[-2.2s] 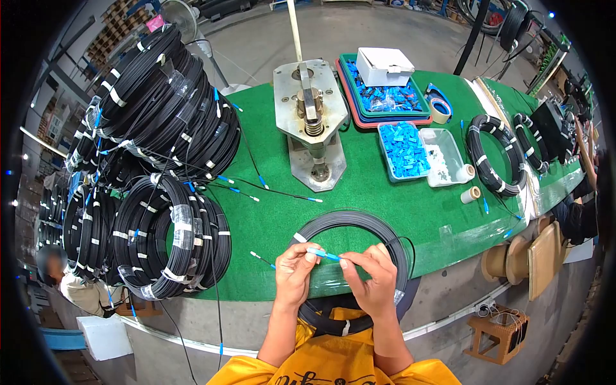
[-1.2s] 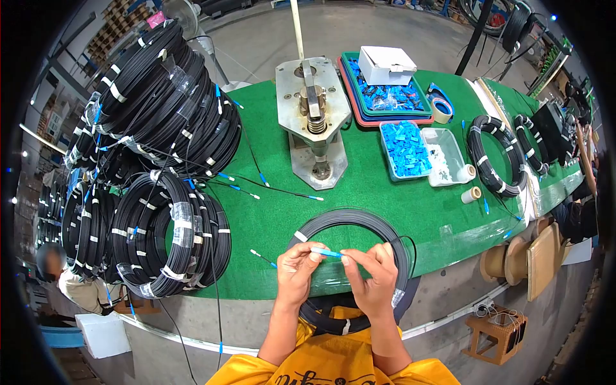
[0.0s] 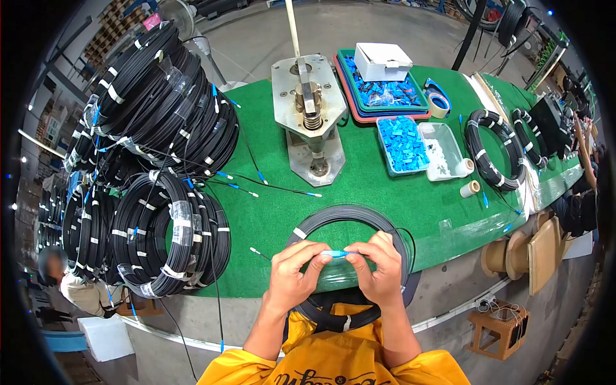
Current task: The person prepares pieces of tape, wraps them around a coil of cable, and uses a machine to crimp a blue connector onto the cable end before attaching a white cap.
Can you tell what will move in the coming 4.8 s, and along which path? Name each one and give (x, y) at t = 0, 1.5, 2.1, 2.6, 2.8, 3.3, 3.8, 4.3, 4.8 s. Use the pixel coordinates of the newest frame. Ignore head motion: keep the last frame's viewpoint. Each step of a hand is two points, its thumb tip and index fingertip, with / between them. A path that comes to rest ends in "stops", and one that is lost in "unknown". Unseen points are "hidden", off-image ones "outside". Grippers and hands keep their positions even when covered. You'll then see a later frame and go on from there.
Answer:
blue cable connector: (334, 253) (344, 240) (356, 245) (377, 225) (372, 209) (406, 197) (436, 197) (438, 183) (435, 189)
left hand: (330, 255)/(327, 249) (337, 245)/(334, 236) (352, 246)/(357, 235) (375, 233)/(380, 217) (373, 212)/(379, 202) (407, 197)/(413, 190) (434, 196)/(438, 193) (436, 182)/(438, 183) (434, 189)/(430, 184)
right hand: (343, 257)/(350, 251) (353, 245)/(358, 238) (354, 259)/(352, 253) (371, 242)/(375, 231) (368, 223)/(377, 213) (399, 208)/(408, 200) (428, 206)/(436, 203) (449, 189)/(453, 182) (447, 170)/(445, 169)

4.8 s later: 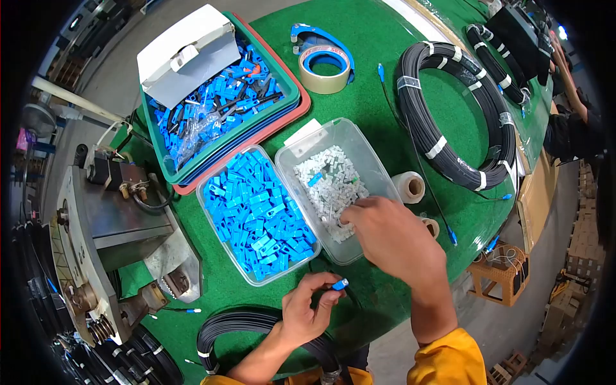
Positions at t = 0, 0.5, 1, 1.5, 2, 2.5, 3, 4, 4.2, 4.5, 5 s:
blue cable connector: (340, 285) (344, 284) (344, 278) (335, 270) (336, 273) (336, 274) (337, 273) (340, 277) (340, 275) (331, 276) (330, 275)
left hand: (335, 289)/(329, 277) (340, 288)/(335, 275) (337, 285)/(334, 271) (327, 281)/(324, 268) (327, 282)/(329, 272) (329, 282)/(328, 271) (328, 282)/(329, 270) (329, 284)/(329, 274) (331, 283)/(328, 271) (323, 288)/(319, 280) (325, 290)/(311, 269)
right hand: (363, 229)/(359, 224) (343, 231)/(341, 224) (341, 225)/(342, 227) (353, 253)/(355, 244) (354, 272)/(359, 264) (352, 274)/(360, 266) (351, 276)/(354, 266) (357, 280)/(353, 270) (356, 278)/(353, 267) (339, 293)/(342, 265) (331, 290)/(346, 254)

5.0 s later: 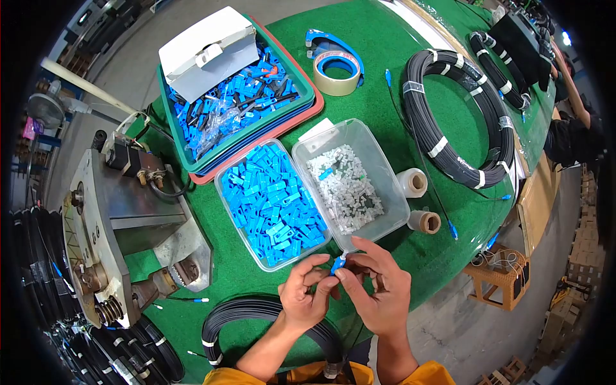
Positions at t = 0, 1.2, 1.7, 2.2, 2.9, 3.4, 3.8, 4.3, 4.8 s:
black cable coil with white tape bands: (273, 342) (273, 342) (273, 342) (272, 343) (279, 325) (277, 329) (271, 339) (267, 334) (261, 345)
blue cable connector: (338, 265) (336, 264) (260, 271) (203, 278) (203, 278) (202, 267) (192, 259) (191, 239) (229, 230)
small white cap: (344, 256) (339, 256) (260, 262) (196, 275) (196, 275) (196, 265) (183, 254) (169, 247) (136, 228)
left hand: (335, 275)/(322, 255) (334, 280)/(325, 260) (247, 309)/(246, 293) (219, 352)/(186, 338) (200, 356)/(194, 348) (194, 356)/(205, 358) (183, 363)/(192, 365) (190, 355)/(195, 352) (198, 365)/(199, 361)
right hand: (341, 273)/(356, 239) (341, 280)/(343, 263) (314, 324)/(317, 298) (289, 324)/(291, 296) (288, 318)/(296, 292) (277, 297)/(299, 286) (264, 327)/(294, 308) (274, 322)/(292, 308) (276, 338)/(296, 330)

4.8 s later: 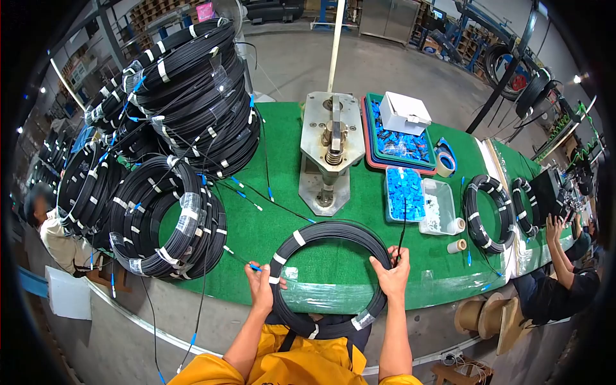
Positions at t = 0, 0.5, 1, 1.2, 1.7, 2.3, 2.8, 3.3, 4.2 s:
black cable coil with white tape bands: (330, 279) (331, 234) (339, 241) (338, 238) (350, 236) (338, 238) (335, 240) (340, 249) (317, 273)
blue cable connector: (403, 183) (455, 136) (413, 163) (439, 170) (457, 182) (423, 178) (433, 178) (430, 183) (391, 245)
small white cap: (409, 147) (455, 122) (410, 153) (413, 156) (418, 161) (423, 167) (434, 168) (431, 172) (393, 238)
left hand: (264, 264)/(259, 265) (248, 213)/(240, 212) (257, 210)/(253, 210) (225, 210)/(243, 213) (199, 220)/(219, 235) (262, 191)/(275, 194) (269, 230)/(275, 190) (299, 240)/(283, 228) (316, 225)/(302, 217)
right hand: (373, 258)/(393, 254) (389, 229)/(416, 223) (385, 248)/(407, 227) (385, 239)/(407, 227) (403, 249)/(420, 244) (389, 246)/(409, 240) (389, 249)/(409, 242) (393, 258)/(412, 254) (352, 297)/(377, 290)

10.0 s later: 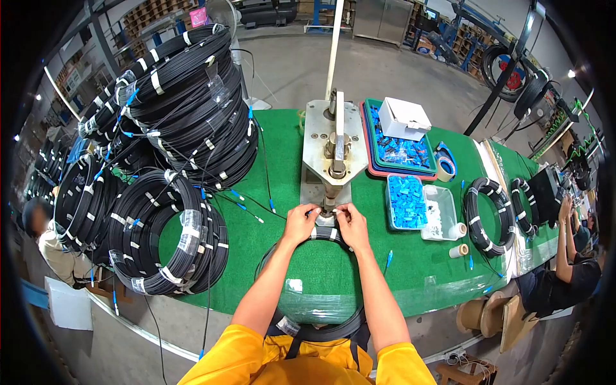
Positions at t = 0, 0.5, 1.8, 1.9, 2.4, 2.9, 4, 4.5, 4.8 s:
left hand: (318, 210)/(316, 208) (317, 212)/(318, 208) (316, 210)/(313, 208) (316, 210)/(313, 210) (313, 216)/(307, 217) (315, 211)/(311, 214) (313, 211)/(309, 213) (316, 208)/(314, 208) (315, 208)/(314, 208)

